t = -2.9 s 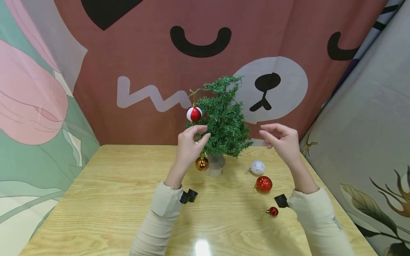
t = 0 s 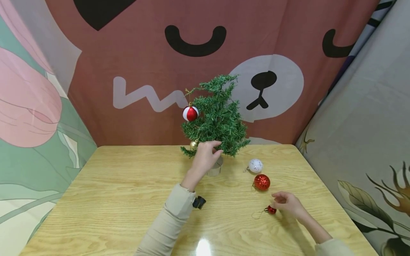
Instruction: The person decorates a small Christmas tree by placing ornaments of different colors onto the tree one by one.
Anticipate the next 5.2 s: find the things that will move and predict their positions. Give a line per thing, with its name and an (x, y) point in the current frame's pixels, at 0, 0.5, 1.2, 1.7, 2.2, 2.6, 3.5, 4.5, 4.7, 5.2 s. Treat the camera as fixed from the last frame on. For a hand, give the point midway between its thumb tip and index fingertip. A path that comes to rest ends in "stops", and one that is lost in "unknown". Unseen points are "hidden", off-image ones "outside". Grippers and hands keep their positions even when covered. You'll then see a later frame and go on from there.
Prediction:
small shiny red ball ornament: (272, 209) (271, 208) (261, 203) (253, 191) (245, 182) (242, 177) (237, 168) (235, 159) stops
right hand: (274, 201) (274, 206) (262, 204) (255, 193) (248, 182) (244, 177) (240, 170) (238, 158) stops

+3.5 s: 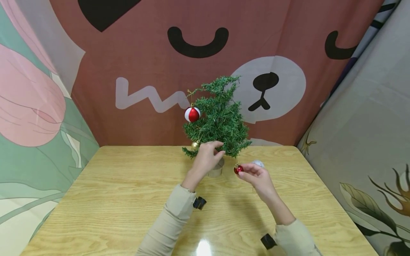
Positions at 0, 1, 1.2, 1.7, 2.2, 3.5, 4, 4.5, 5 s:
small shiny red ball ornament: (238, 169) (237, 160) (236, 158) (236, 157) (236, 158) (232, 159) (228, 164) (225, 168) (223, 167)
right hand: (241, 171) (240, 159) (241, 158) (241, 156) (240, 157) (236, 158) (231, 164) (229, 169) (227, 168)

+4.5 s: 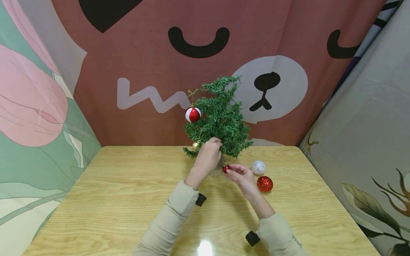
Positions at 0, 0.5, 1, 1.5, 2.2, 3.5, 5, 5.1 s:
left hand: (223, 147) (224, 147) (223, 146) (223, 147) (224, 146) (229, 135) (232, 131) (232, 131)
right hand: (230, 169) (228, 168) (226, 167) (226, 166) (229, 168) (255, 173) (274, 175) (273, 176)

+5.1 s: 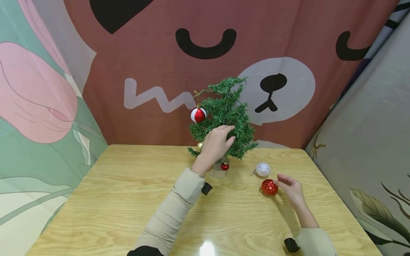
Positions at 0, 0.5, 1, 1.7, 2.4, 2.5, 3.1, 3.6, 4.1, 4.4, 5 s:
large textured red ball ornament: (270, 188) (269, 188) (269, 189) (266, 180) (265, 169) (265, 167) (264, 158) (265, 150) (264, 144) (263, 141) (261, 136)
right hand: (278, 178) (273, 186) (272, 186) (271, 178) (273, 170) (273, 169) (272, 160) (273, 151) (273, 144) (272, 141) (270, 135)

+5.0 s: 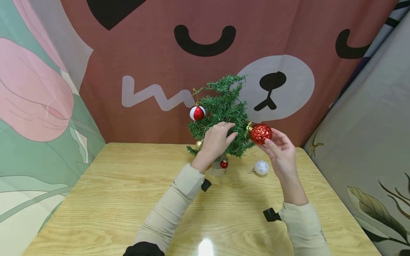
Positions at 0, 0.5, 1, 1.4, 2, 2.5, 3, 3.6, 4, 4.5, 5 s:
large textured red ball ornament: (261, 134) (256, 131) (254, 131) (255, 132) (259, 136) (258, 139) (258, 136) (256, 136) (255, 137) (255, 140) (251, 147)
right hand: (269, 134) (265, 131) (263, 131) (264, 131) (267, 135) (267, 138) (266, 135) (265, 134) (263, 136) (263, 138) (258, 144)

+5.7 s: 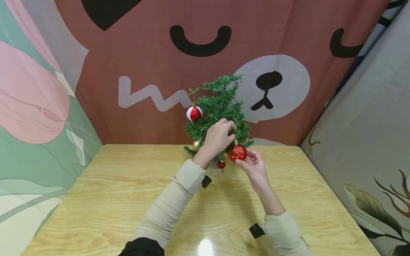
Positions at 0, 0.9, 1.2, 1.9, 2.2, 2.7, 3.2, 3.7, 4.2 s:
left hand: (237, 132) (238, 129) (237, 129) (236, 126) (234, 123) (233, 120) (230, 115) (226, 109) (222, 102)
right hand: (243, 155) (242, 155) (244, 154) (255, 159) (259, 161) (262, 161) (265, 160) stops

